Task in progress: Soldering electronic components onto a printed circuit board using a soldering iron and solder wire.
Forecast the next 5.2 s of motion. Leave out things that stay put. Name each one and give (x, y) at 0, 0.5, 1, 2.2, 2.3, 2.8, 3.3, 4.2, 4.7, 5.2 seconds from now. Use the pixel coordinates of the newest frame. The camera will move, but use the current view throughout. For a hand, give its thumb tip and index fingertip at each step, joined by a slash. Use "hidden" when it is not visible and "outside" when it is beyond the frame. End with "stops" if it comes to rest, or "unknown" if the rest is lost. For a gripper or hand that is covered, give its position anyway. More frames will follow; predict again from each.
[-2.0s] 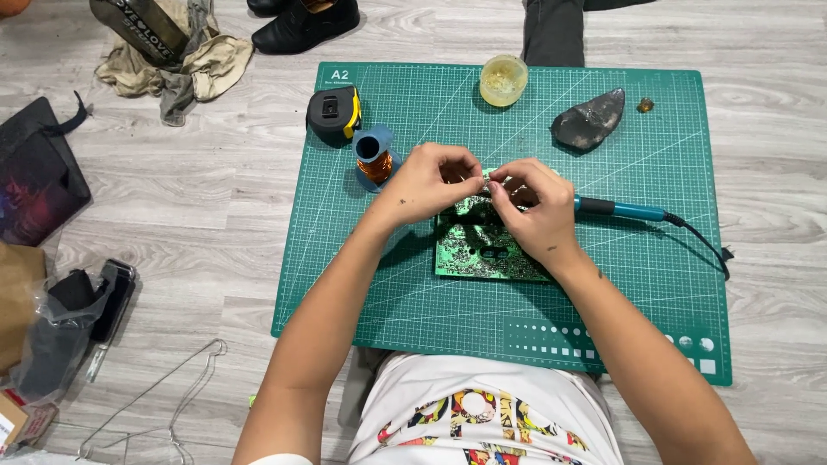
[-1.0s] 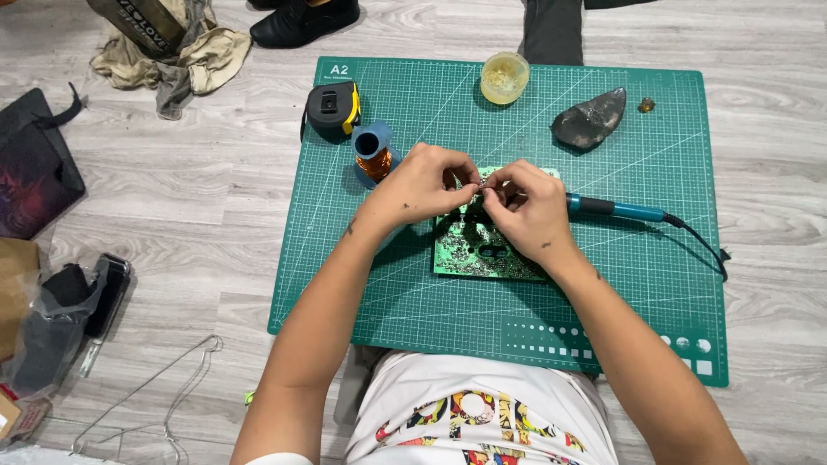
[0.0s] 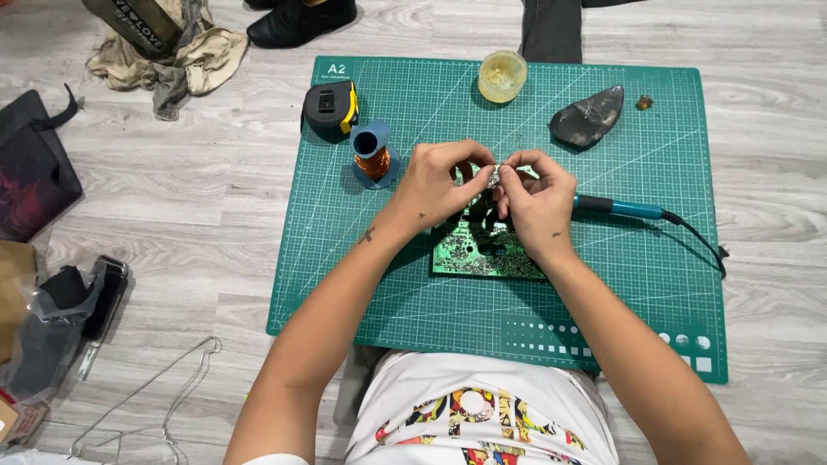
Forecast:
tiny component with thin wire: (498, 168) (493, 170) (494, 170) (492, 171) (493, 171) (491, 172) (486, 174) (484, 171) (483, 175) (482, 180)
left hand: (486, 164)/(494, 164) (488, 167)/(489, 168) (490, 166)/(492, 165) (485, 167)/(487, 167) (484, 166)/(488, 166) (477, 178)/(487, 171) (476, 181)/(484, 175) (473, 174)/(476, 171) (475, 175)/(478, 173) (474, 181)/(479, 178)
right hand: (506, 169)/(502, 167) (496, 173)/(496, 170) (500, 174)/(498, 172) (498, 176)/(496, 177) (499, 176)/(496, 175) (495, 176)/(493, 176) (493, 177)/(491, 176) (493, 176)/(489, 171) (488, 179)/(483, 176) (486, 183)/(483, 186)

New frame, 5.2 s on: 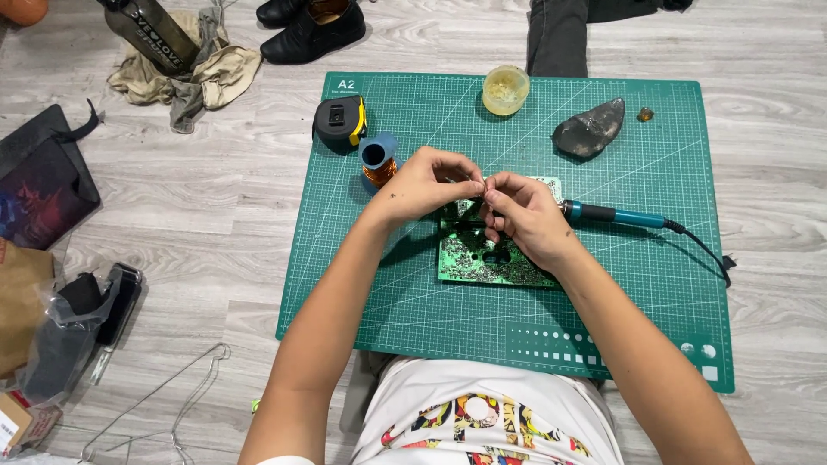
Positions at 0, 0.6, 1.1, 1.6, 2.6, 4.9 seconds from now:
blue spool of copper wire: (379, 164) (379, 164) (379, 164) (379, 164) (379, 164) (373, 390)
tiny component with thin wire: (485, 189) (484, 192) (494, 180) (497, 176) (482, 186) hidden
left hand: (477, 190)/(482, 186) (471, 192)/(479, 190) (475, 178)/(481, 176) (480, 178)/(485, 175) (467, 185)/(476, 178) (363, 407)/(382, 376)
right hand: (488, 192)/(486, 194) (489, 191)/(487, 193) (498, 182)/(496, 183) (502, 178)/(500, 178) (489, 187)/(488, 185) (775, 411)/(757, 431)

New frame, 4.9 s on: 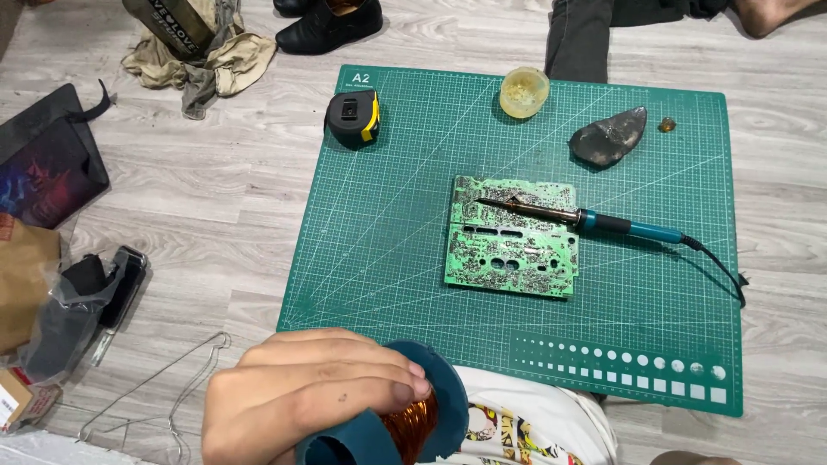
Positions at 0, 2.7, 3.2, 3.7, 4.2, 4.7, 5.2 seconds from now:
blue spool of copper wire: (398, 420) (410, 420) (403, 378) (418, 139) stops
tiny component with thin wire: hidden hidden hidden (582, 233) (550, 200) (548, 187) (537, 188)
left hand: (385, 436)/(404, 401) (396, 443)/(416, 421) (430, 423)/(426, 346) (436, 161)/(418, 110) (441, 155)/(448, 121) (531, 188)/(540, 173) (530, 190)/(538, 180)
right hand: (788, 441)/(769, 460) (627, 454)/(615, 435) (626, 388)/(630, 401) (587, 240)/(590, 235) (552, 204)/(551, 204) (553, 186)/(552, 186) (543, 187)/(543, 186)

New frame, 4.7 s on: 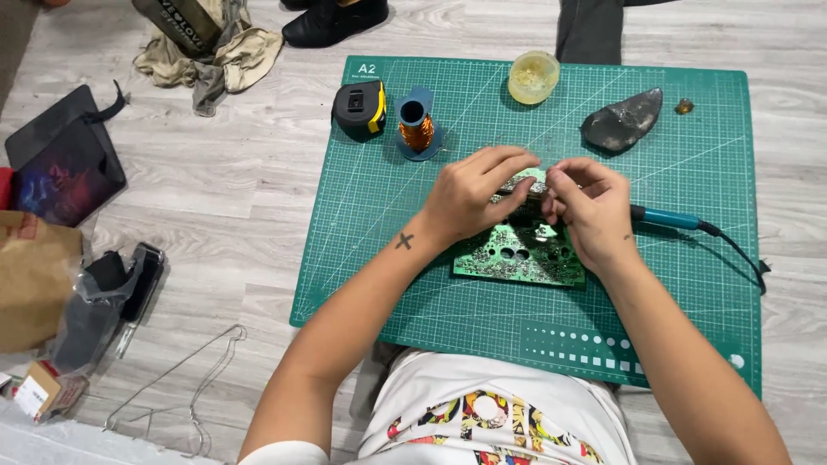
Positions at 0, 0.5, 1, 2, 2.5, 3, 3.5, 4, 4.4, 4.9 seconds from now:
tiny component with thin wire: (548, 173) (536, 175) (536, 172) (543, 172) (545, 172) (542, 172) (535, 183) (533, 196) (535, 194) (537, 177)
left hand: (528, 176)/(537, 160) (527, 178)/(536, 167) (528, 179)/(531, 172) (531, 179)/(538, 175) (536, 179)/(543, 175) (532, 177)/(538, 174) (525, 185)/(529, 186) (517, 192)/(525, 193) (519, 193)/(527, 193) (525, 183)/(528, 171)
right hand: (553, 172)/(553, 172) (543, 173)/(543, 172) (542, 176)/(538, 175) (552, 171)/(548, 167) (552, 168)/(548, 167) (548, 172)/(546, 170) (544, 183)/(541, 185) (542, 194)/(537, 197) (543, 197)/(540, 199) (554, 183)/(549, 185)

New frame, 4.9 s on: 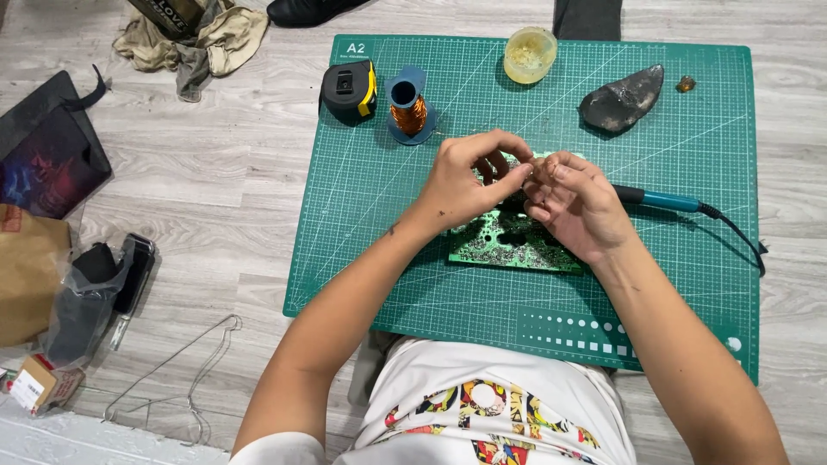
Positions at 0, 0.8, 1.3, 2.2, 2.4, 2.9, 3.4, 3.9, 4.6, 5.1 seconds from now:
tiny component with thin wire: (540, 161) (544, 158) (543, 162) (542, 164) (539, 167) (535, 179) (536, 177) stops
left hand: (527, 168)/(530, 155) (532, 163)/(535, 150) (530, 162)/(534, 153) (529, 161)/(536, 158) (526, 166)/(533, 163) (523, 181)/(529, 179) (522, 177)/(532, 173) stops
right hand: (558, 167)/(552, 169) (551, 163)/(547, 161) (549, 165)/(545, 160) (548, 168)/(543, 164) (550, 171)/(545, 168) (541, 180)/(534, 186) (542, 180)/(537, 183) (540, 180)/(535, 183) (545, 176)/(538, 180) (550, 172)/(540, 179)

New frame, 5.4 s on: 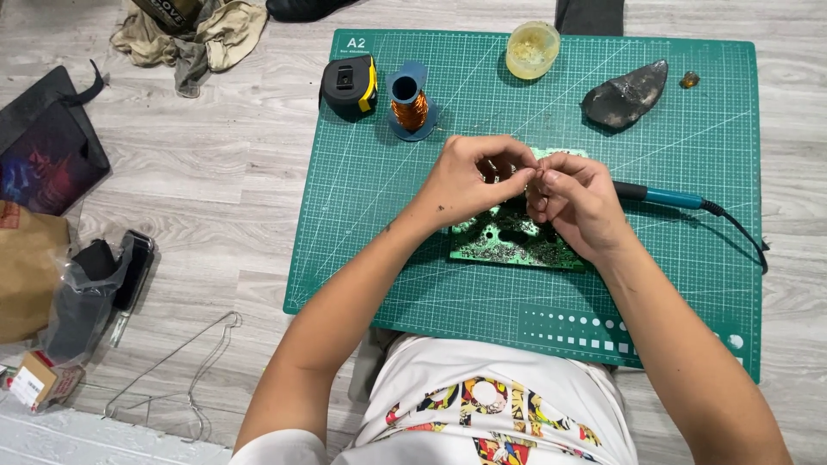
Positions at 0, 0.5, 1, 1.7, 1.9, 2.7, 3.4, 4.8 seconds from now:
right hand: (548, 173)/(538, 175) (544, 173)/(538, 176) (538, 172)/(540, 153) (530, 169)/(540, 155) (531, 169)/(540, 157) (539, 171)/(540, 170) (539, 171)/(543, 173) (533, 175)/(538, 176)

